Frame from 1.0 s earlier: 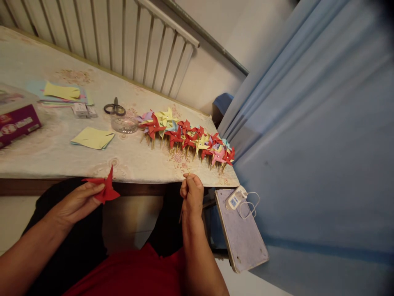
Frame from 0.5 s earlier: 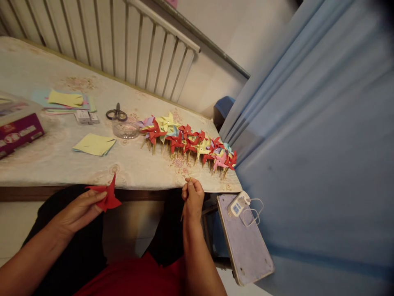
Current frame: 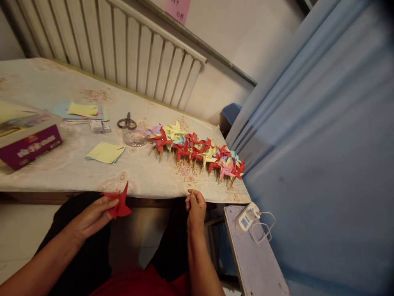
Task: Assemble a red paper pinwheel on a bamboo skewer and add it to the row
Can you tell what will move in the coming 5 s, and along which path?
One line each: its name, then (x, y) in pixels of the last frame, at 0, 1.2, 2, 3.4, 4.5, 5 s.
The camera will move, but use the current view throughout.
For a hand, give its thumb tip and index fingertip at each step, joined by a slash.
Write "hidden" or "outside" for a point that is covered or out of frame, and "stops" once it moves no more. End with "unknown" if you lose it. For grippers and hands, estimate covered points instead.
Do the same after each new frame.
red paper pinwheel: (121, 203) (97, 208) (93, 208) (101, 208) stops
bamboo skewer: (189, 202) (156, 179) (163, 182) (172, 183) (174, 181) (173, 180)
left hand: (120, 201)/(121, 199) (96, 205)/(99, 200) (92, 206)/(96, 202) (101, 205)/(105, 202) stops
right hand: (191, 191)/(188, 190) (159, 179)/(153, 179) (166, 180)/(162, 181) (180, 185)/(177, 185) stops

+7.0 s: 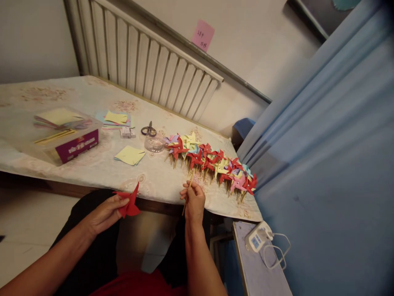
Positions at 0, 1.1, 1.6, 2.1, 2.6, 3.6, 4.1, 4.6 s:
red paper pinwheel: (130, 203) (130, 203) (152, 199) (153, 201) stops
bamboo skewer: (187, 195) (189, 204) (177, 218) (164, 219) (160, 216) (158, 215) stops
left hand: (132, 201)/(133, 198) (132, 202)/(133, 198) (153, 195)/(151, 197) (158, 200)/(153, 202) (156, 200)/(150, 199) stops
right hand: (188, 186)/(188, 182) (192, 189)/(191, 186) (177, 198)/(178, 192) (162, 208)/(161, 201) (157, 207)/(158, 202) stops

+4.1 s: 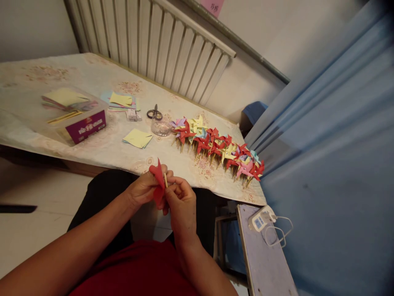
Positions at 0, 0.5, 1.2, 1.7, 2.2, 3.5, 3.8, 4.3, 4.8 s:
red paper pinwheel: (160, 183) (161, 182) (164, 181) (171, 178) (166, 171) (171, 169) (169, 173) (160, 181) (159, 182)
bamboo skewer: (167, 193) (167, 191) hidden hidden (170, 192) (176, 192) (179, 191) (178, 189) (179, 186)
left hand: (165, 180)/(161, 178) (167, 180)/(160, 179) (169, 178)/(162, 177) (174, 176)/(172, 179) (170, 169)/(167, 170) (159, 172)/(163, 171) (151, 161)/(157, 165) (164, 180)/(165, 180) (161, 183)/(161, 182)
right hand: (165, 184)/(165, 182) (164, 187)/(165, 183) (166, 186)/(165, 185) (169, 183)/(172, 182) (169, 193)/(169, 191) (175, 190)/(175, 188) (179, 191)/(177, 190) (182, 189)/(177, 193) (181, 186)/(177, 190)

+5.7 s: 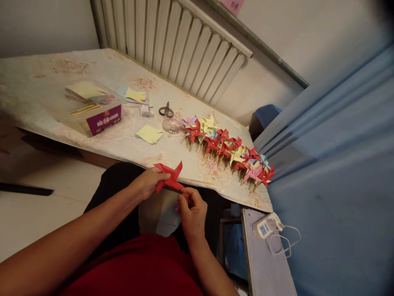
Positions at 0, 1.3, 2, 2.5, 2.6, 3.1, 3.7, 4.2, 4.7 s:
red paper pinwheel: (171, 177) (179, 180) (179, 181) (180, 181) (180, 182) (176, 180) (174, 180) (179, 175) (175, 175)
bamboo skewer: (192, 181) (201, 178) (202, 181) (203, 182) (203, 181) (196, 186) (192, 195) (192, 194) (188, 195)
left hand: (175, 177)/(174, 176) (181, 181)/(180, 182) (182, 182)/(180, 182) (183, 182)/(182, 181) (184, 182)/(181, 183) (179, 180)/(179, 179) (179, 176)/(173, 183) (169, 178)/(172, 171) (165, 175)/(170, 169)
right hand: (183, 195)/(180, 192) (181, 187)/(179, 188) (179, 188)/(178, 190) (181, 188)/(179, 191) (182, 187)/(180, 190) (200, 193)/(200, 189) (196, 198)/(189, 196) (195, 198)/(188, 197) (191, 200)/(184, 196)

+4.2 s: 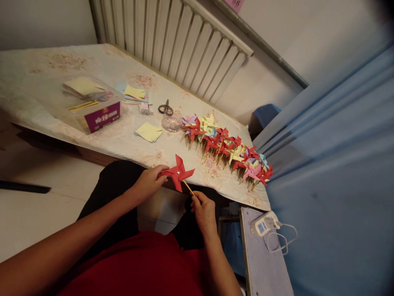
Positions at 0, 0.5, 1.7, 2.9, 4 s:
red paper pinwheel: (178, 173) (174, 173) (189, 160) (184, 153) (196, 170)
bamboo skewer: (191, 192) (187, 193) (194, 184) (182, 179) (178, 188)
left hand: (168, 177)/(171, 169) (165, 174)/(169, 167) (173, 175)/(169, 177) (186, 179)/(182, 184) (179, 191)/(172, 197)
right hand: (194, 196)/(188, 195) (190, 198)/(183, 194) (193, 187)/(189, 187) (180, 191)/(177, 192) (209, 175)/(206, 166)

